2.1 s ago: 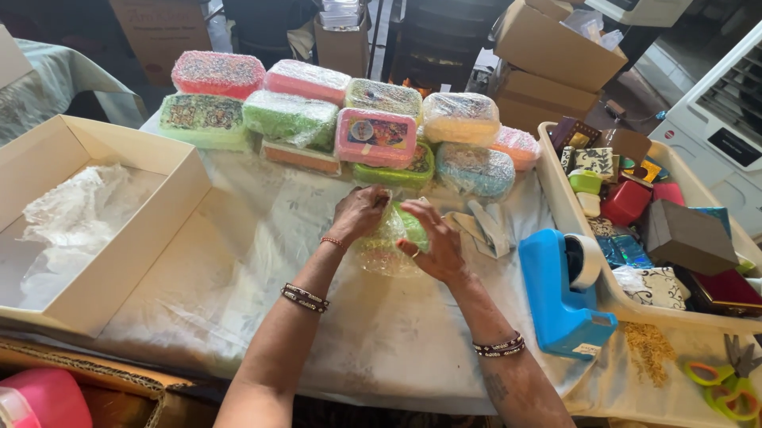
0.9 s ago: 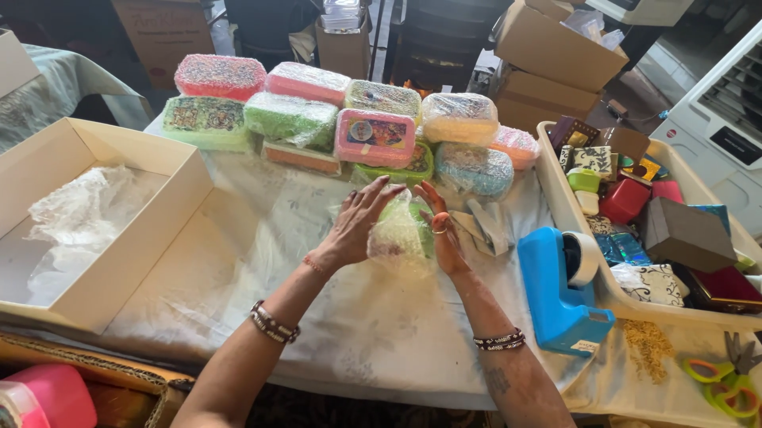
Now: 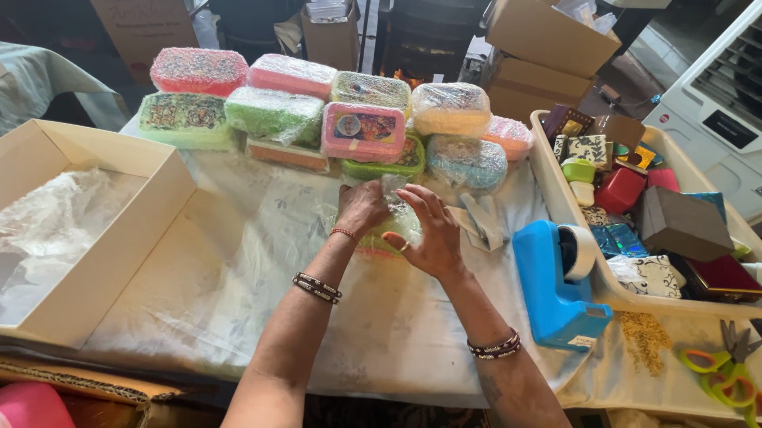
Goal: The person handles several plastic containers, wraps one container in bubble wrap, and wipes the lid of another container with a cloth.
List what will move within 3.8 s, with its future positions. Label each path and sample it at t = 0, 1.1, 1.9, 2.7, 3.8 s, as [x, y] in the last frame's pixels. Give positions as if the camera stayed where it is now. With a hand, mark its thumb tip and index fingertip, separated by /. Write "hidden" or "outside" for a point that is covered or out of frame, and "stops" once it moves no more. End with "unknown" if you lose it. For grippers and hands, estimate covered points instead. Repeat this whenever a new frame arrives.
bubble-wrapped green container with pink lid: [386, 228] [387, 232] [373, 234] [371, 240] [373, 243]
left hand: [395, 202]/[388, 192] [403, 199]/[389, 195] [345, 196]/[326, 168] [373, 207]/[369, 195] [384, 234]/[387, 217]
right hand: [382, 235]/[401, 192] [396, 223]/[400, 198] [395, 237]/[385, 212] [384, 242]/[379, 215] [387, 240]/[392, 216]

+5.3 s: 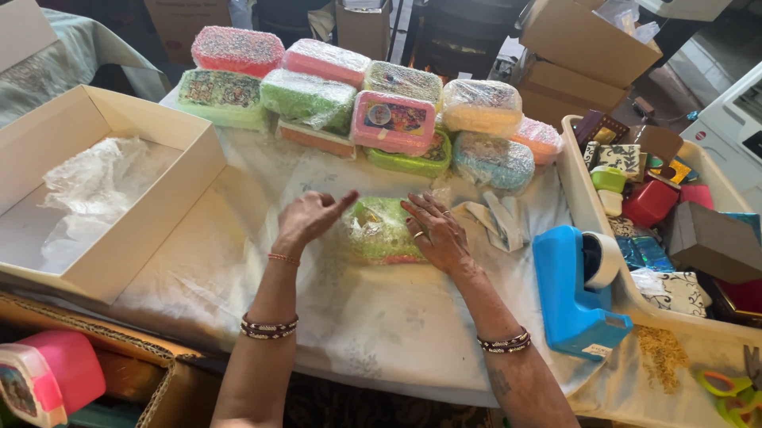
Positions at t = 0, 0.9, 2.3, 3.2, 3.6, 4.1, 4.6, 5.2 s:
bubble-wrapped green container with pink lid: [386, 231] [389, 231] [386, 231] [400, 234] [409, 214] [406, 194] [421, 210] [408, 207]
left hand: [350, 194]/[333, 211] [361, 196]/[347, 215] [387, 216]/[378, 180] [406, 239]/[399, 196] [410, 234]/[408, 182] [398, 219]/[390, 169] [408, 234]/[409, 186] [406, 225]/[400, 178]
right hand: [409, 223]/[404, 202] [410, 224]/[405, 204] [410, 226]/[408, 207] [424, 213]/[424, 190] [428, 218]/[422, 195] [482, 193]/[481, 192] [460, 200]/[466, 182] [407, 223]/[421, 191]

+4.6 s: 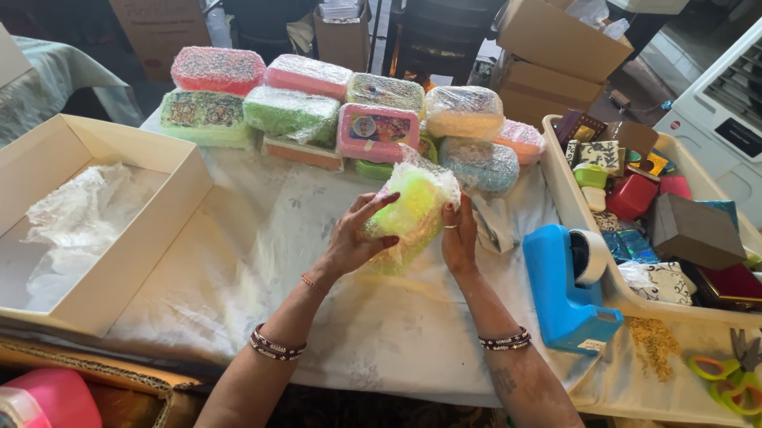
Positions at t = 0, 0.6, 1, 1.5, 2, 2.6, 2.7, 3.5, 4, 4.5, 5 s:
bubble-wrapped green container with pink lid: [410, 216] [396, 214] [396, 200] [391, 226] [384, 238] stops
left hand: [398, 241]/[396, 193] [395, 232]/[386, 186] [393, 224]/[368, 175] [383, 215]/[359, 186] [372, 208]/[367, 201] [362, 201]/[361, 204] [367, 202]/[367, 197] [382, 213]/[386, 209] [394, 248]/[391, 214] [398, 252]/[384, 229] [389, 233]/[384, 226]
right hand: [448, 204]/[452, 185] [396, 230]/[408, 198] [427, 208]/[451, 187] [425, 212]/[430, 204] [398, 230]/[400, 221] [410, 217]/[414, 204] [403, 225]/[412, 209] [438, 207]/[421, 200] [408, 224]/[401, 213] [402, 229]/[395, 216] [390, 245]/[391, 223]

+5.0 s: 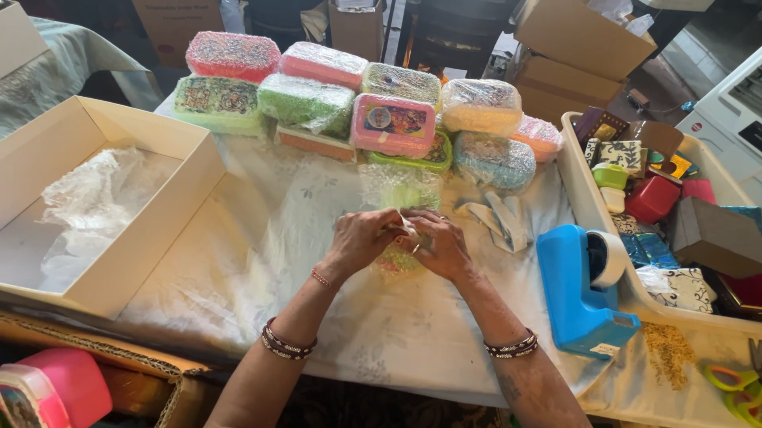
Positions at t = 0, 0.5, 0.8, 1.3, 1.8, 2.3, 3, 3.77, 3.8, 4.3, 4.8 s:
bubble-wrapped green container with pink lid: [399, 231] [400, 226] [400, 230] [402, 226] [399, 226] [402, 219] [420, 193] [412, 186] [413, 186] [415, 187] [421, 193]
left hand: [402, 229]/[397, 222] [362, 191]/[346, 185] [394, 210]/[399, 203] [400, 233]/[397, 223] [403, 197]/[378, 179] [406, 208]/[367, 194] [413, 218]/[392, 164] [411, 221]/[381, 160] [411, 222]/[382, 161] [413, 224]/[384, 172] [418, 228]/[393, 180]
right hand: [402, 241]/[404, 219] [417, 243]/[407, 232] [417, 244]/[406, 228] [407, 238]/[408, 224] [414, 235]/[408, 224] [419, 223]/[417, 222] [415, 225]/[448, 174] [416, 225]/[424, 190] [416, 224]/[425, 189] [415, 221]/[426, 189] [431, 204]/[439, 186]

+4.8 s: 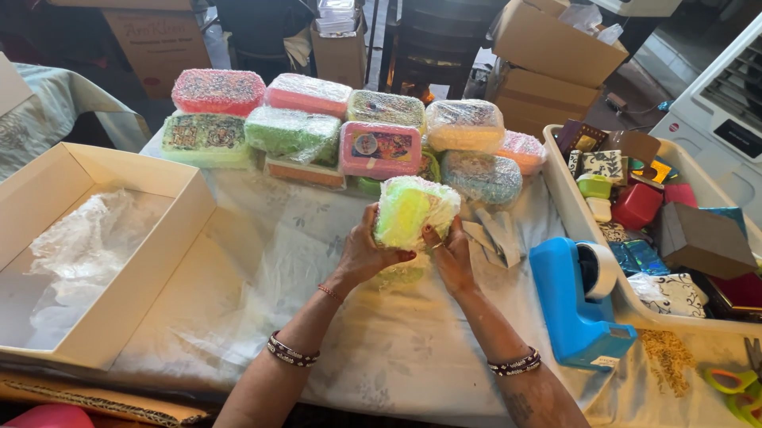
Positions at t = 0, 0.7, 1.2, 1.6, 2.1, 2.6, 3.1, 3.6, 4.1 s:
bubble-wrapped green container with pink lid: [416, 216] [414, 213] [386, 210] [390, 213] [403, 208] [395, 210] [402, 209] [478, 155] [479, 163]
left hand: [415, 253]/[387, 206] [409, 248]/[384, 203] [396, 228]/[365, 200] [393, 223]/[378, 210] [408, 245]/[374, 201] [401, 238]/[373, 201] [403, 238]/[380, 204] [407, 247]/[390, 209] [409, 250]/[401, 220]
right hand: [426, 227]/[433, 208] [417, 248]/[412, 241] [428, 230]/[430, 217] [418, 235]/[435, 209] [430, 229]/[443, 207] [401, 247]/[419, 215] [408, 243]/[422, 215] [489, 190]/[515, 160] [491, 174]/[486, 152]

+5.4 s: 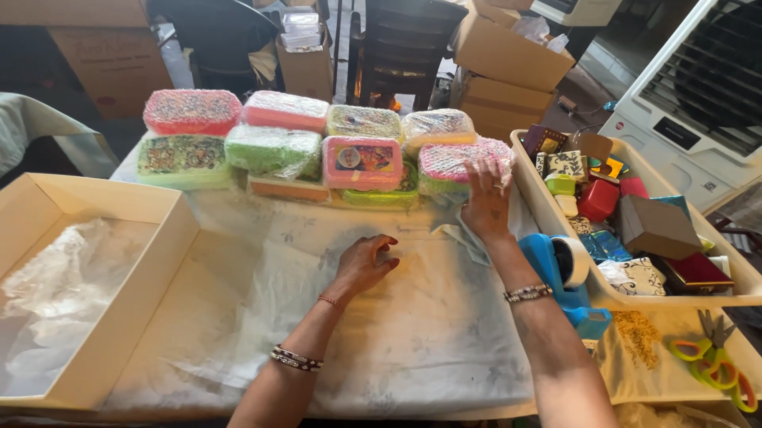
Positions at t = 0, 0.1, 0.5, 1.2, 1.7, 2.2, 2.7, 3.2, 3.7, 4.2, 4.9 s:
off-white wiping cloth: [461, 239] [461, 239] [456, 231] [391, 271] [392, 268] [394, 269] [390, 268] [391, 269] [382, 267] [400, 264] [400, 264]
left hand: [397, 262]/[392, 243] [395, 263]/[392, 245] [394, 262]/[390, 243] [379, 255]/[387, 235] [381, 260]/[387, 241] [379, 262]/[390, 243] [380, 261]/[389, 245] [376, 263]/[385, 245] [373, 276]/[381, 242] [374, 266]/[376, 242] [374, 272]/[378, 248]
right hand: [472, 198]/[467, 161] [476, 200]/[474, 166] [462, 233]/[466, 218] [395, 282]/[384, 247] [390, 280]/[388, 249] [393, 280]/[389, 250] [393, 279]/[389, 251] [393, 279]/[390, 254] [392, 276]/[389, 251] [487, 319]/[483, 309] [648, 321]/[642, 308]

